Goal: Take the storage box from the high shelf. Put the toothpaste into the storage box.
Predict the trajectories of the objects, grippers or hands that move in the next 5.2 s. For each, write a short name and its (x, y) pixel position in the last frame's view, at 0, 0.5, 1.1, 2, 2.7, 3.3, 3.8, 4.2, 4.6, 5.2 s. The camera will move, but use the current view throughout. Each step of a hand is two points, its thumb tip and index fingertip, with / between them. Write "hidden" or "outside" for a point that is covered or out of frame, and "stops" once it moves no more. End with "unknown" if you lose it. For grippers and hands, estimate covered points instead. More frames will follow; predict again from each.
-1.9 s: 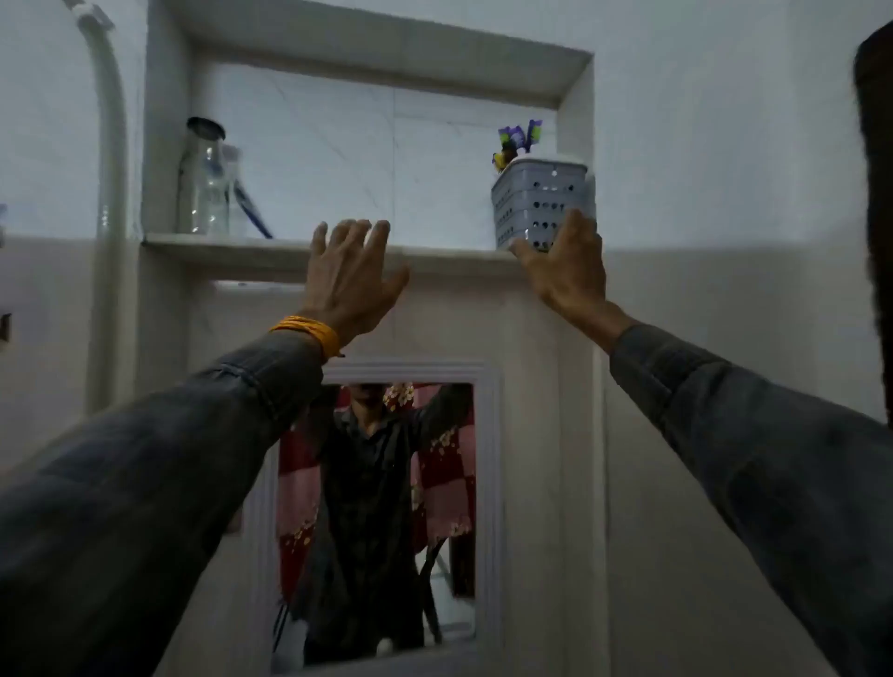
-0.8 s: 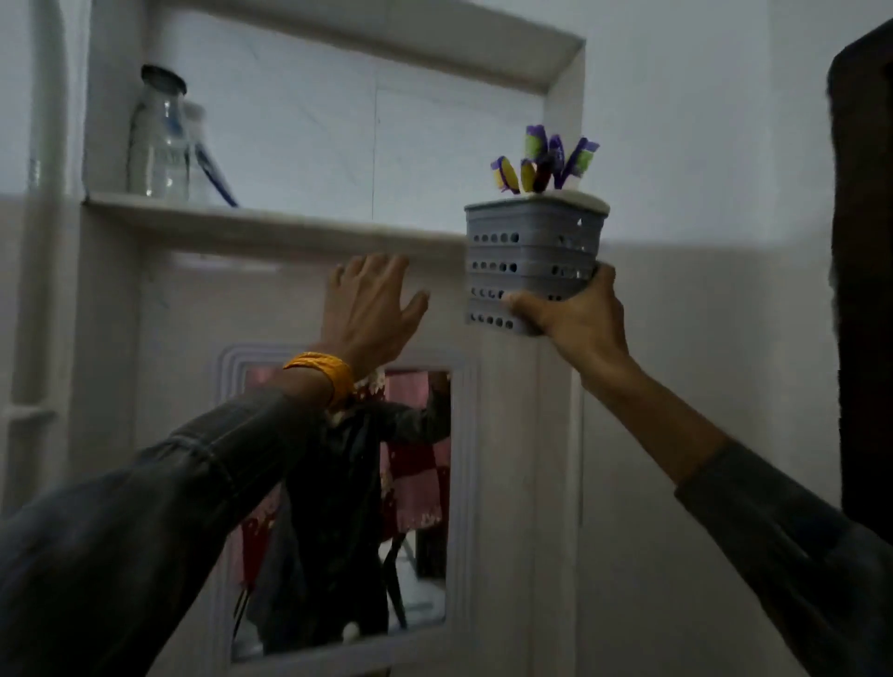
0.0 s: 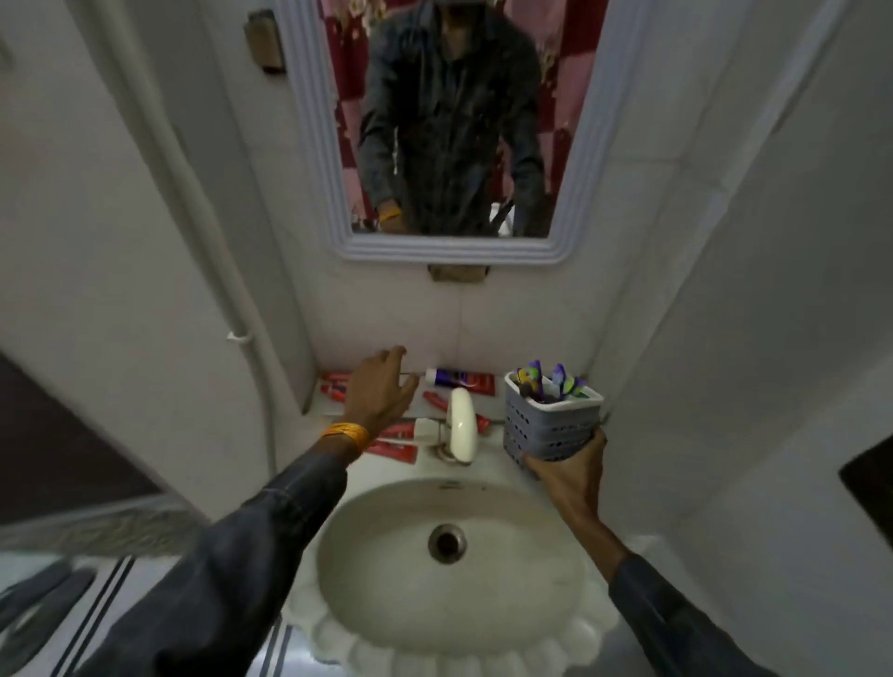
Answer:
wide red toothpaste tube with picture: (336, 389) (336, 389) (327, 341) (490, 324) (505, 386) (504, 388) (508, 386) hidden hidden hidden
slim red toothpaste tube: (391, 451) (391, 451) (391, 451) (391, 451) (391, 451) (450, 408) (512, 363) (518, 406) (518, 412) (517, 417)
left hand: (416, 374)/(401, 350) (367, 413)/(363, 397) (365, 397)/(361, 384) (508, 388)/(511, 368) (425, 402)/(423, 404) (396, 438)/(405, 422) (508, 345)/(507, 336) (507, 404)/(509, 397) (508, 406)/(507, 404) (453, 378)/(449, 375)
right hand: (515, 456)/(581, 425) (499, 449)/(562, 420) (505, 465)/(562, 436) (501, 464)/(563, 437) (505, 461)/(565, 440) (503, 468)/(566, 437) (502, 472)/(563, 437) (501, 465)/(562, 432) stops

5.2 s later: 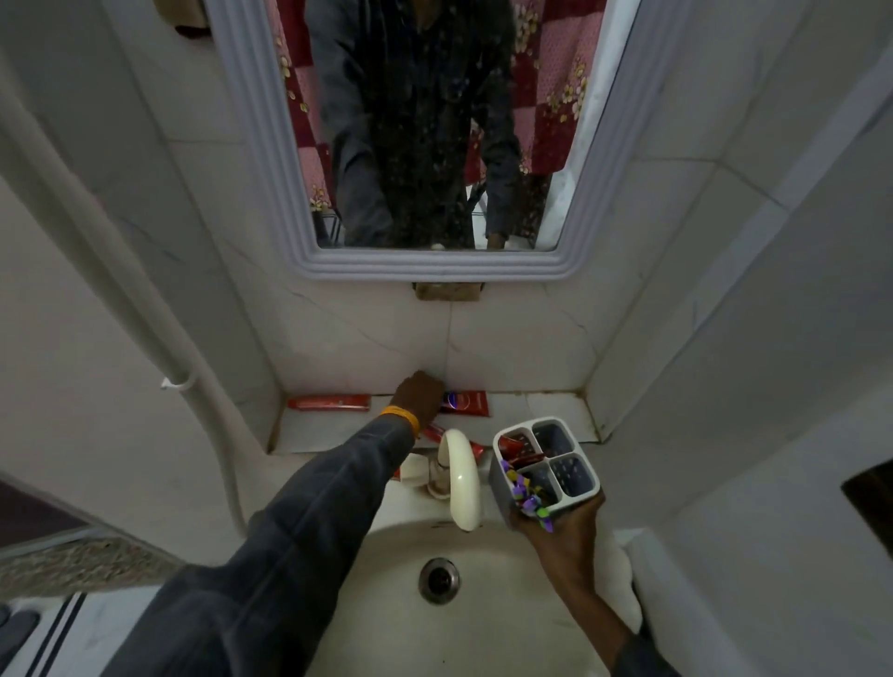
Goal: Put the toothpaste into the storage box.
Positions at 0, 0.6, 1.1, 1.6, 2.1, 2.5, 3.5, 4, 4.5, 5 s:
red and purple toothpaste tube with white cap: (459, 402) (485, 362) (614, 415) (609, 444) (574, 443) (578, 447) (575, 454) (574, 457) (571, 471) hidden
small red toothpaste tube: (440, 438) (440, 438) (440, 438) (453, 439) (466, 441) (476, 373) (561, 439) hidden hidden hidden
slim red toothpaste tube: (389, 534) (389, 534) (389, 534) (389, 534) (389, 534) (389, 534) (389, 534) (401, 483) (374, 434) hidden
left hand: (442, 403)/(436, 399) (470, 395)/(458, 376) (566, 412)/(551, 398) (546, 417)/(544, 416) (438, 445)/(435, 435) (491, 401)/(479, 384) (553, 424)/(548, 430) (389, 477)/(392, 457) (376, 423)/(368, 418) (572, 410)/(565, 394)

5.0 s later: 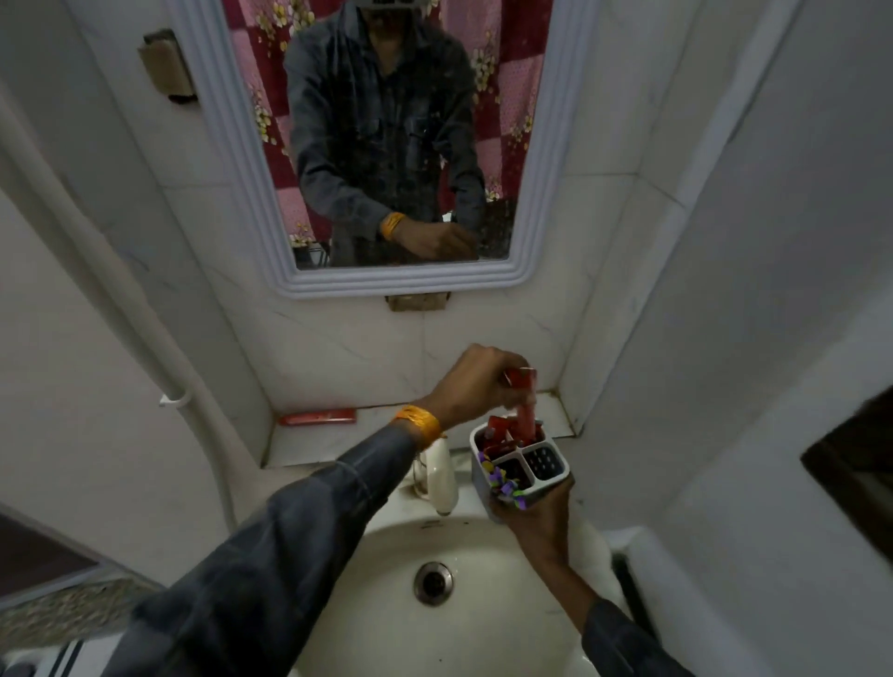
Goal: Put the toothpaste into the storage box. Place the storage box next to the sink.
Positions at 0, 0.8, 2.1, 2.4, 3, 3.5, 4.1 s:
grey storage box with toothbrushes: (519, 469) (520, 462) (521, 472) (527, 476) (522, 448) (546, 384) (544, 384)
slim red toothpaste tube: (523, 401) (531, 455) hidden hidden hidden hidden hidden
long red toothpaste tube: (318, 416) (318, 416) (534, 431) (546, 462) (549, 445) (571, 373) (572, 378)
left hand: (530, 396)/(524, 383) (405, 393)/(408, 386) (536, 422)/(534, 414) (541, 445)/(538, 446) (508, 378)/(501, 352) (495, 378)/(484, 342) (483, 367)/(472, 336)
right hand: (491, 508)/(533, 458) (485, 511)/(538, 459) (483, 504)/(534, 461) (480, 496)/(529, 466) (490, 478)/(551, 447) (515, 402)/(577, 380) (509, 408)/(592, 371)

